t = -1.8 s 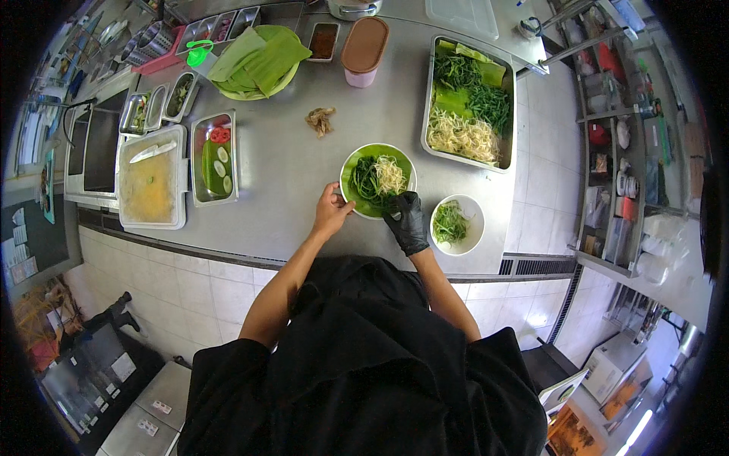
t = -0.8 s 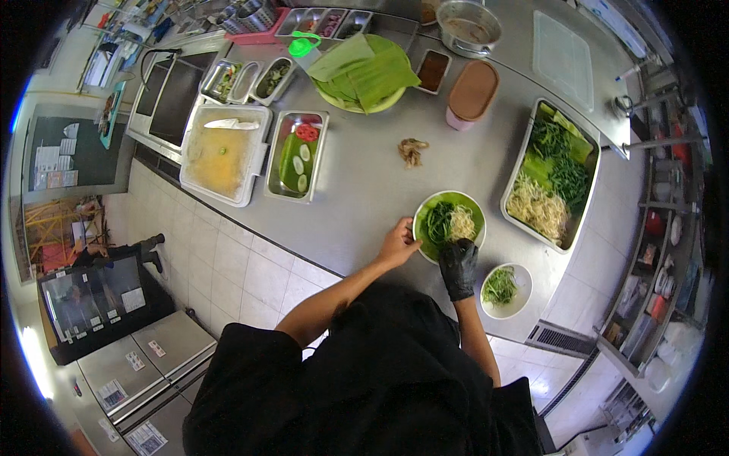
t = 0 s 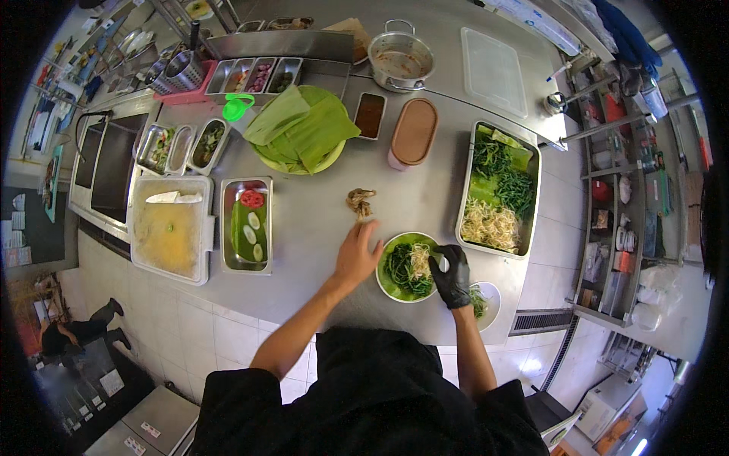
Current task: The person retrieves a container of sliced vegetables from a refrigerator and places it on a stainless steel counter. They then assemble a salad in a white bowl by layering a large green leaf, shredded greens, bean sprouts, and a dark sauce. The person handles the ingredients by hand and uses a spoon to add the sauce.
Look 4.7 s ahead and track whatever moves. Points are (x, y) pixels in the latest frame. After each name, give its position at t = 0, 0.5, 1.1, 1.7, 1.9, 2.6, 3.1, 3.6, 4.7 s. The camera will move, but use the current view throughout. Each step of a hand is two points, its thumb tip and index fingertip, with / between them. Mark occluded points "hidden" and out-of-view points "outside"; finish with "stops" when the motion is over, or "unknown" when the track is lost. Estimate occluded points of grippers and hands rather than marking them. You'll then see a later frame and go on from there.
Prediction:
left hand: (381, 242)/(376, 222) (408, 170)/(407, 149) (406, 130)/(398, 130) (411, 118)/(396, 128) (402, 115)/(388, 122) (413, 151)/(405, 142) (412, 150)/(404, 142) (402, 129)/(390, 131) (373, 151)/(363, 135)
right hand: (433, 261)/(439, 251) (452, 245)/(457, 238) (408, 157)/(406, 149) (398, 144)/(396, 135) (401, 144)/(401, 141) (399, 289)/(398, 283) (407, 293)/(407, 283) (407, 166)/(405, 158) (425, 262)/(430, 252)

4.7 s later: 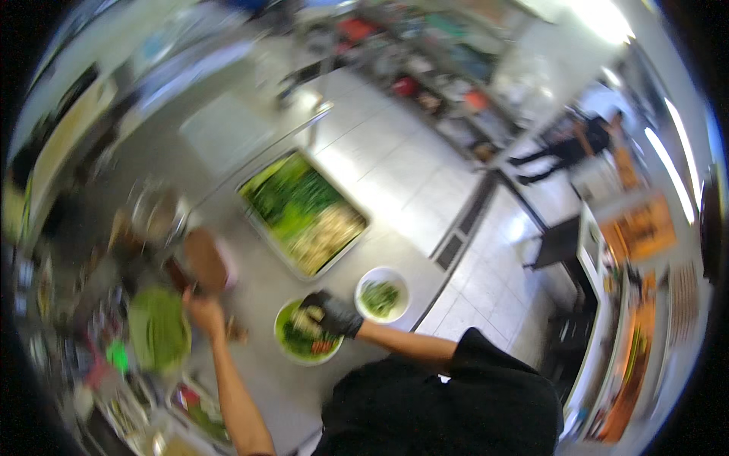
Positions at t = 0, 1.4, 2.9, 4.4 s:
small steel tray of red-brown sauce: (178, 275) (299, 368) (289, 394) (298, 385)
left hand: (205, 289)/(190, 286) (301, 383)/(306, 391) (297, 404)/(303, 409) (302, 394)/(307, 404)
right hand: (310, 315)/(305, 305) (306, 381)/(296, 369) (313, 344)/(309, 340) (301, 383)/(299, 377)

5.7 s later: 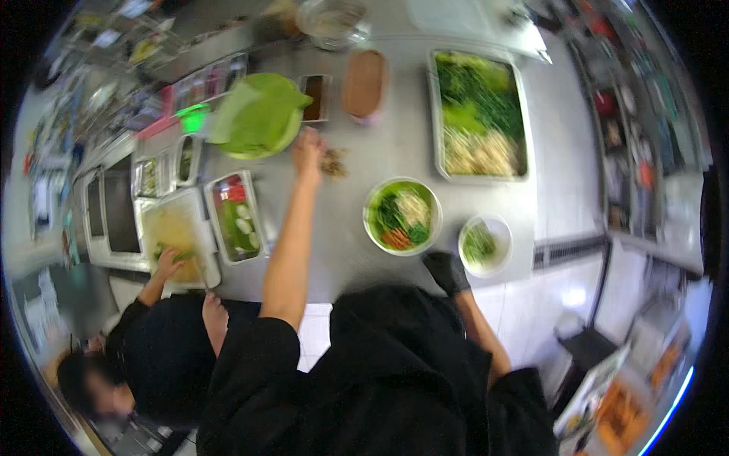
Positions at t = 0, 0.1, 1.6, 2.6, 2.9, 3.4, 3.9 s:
white salad bowl lined with a green leaf: (402, 215) (402, 215) (400, 210) (395, 218) (414, 256) (469, 325) (523, 368)
handful of red-brown peanuts: (395, 239) (395, 239) (395, 239) hidden hidden (450, 333) (514, 371)
small green lime half: hidden hidden hidden (405, 245) (427, 289) (449, 338) (506, 374)
left hand: (295, 128)/(298, 129) (301, 132)/(302, 131) (145, 187)/(142, 193) (406, 250)/(412, 236) (413, 296)/(425, 288) (455, 315)/(455, 307) (525, 350)/(521, 346)
right hand: (418, 251)/(422, 248) (418, 250)/(422, 247) (421, 236)/(431, 236) (423, 240)/(421, 241) (433, 284)/(429, 286) (466, 347)/(460, 342) (513, 385)/(505, 380)

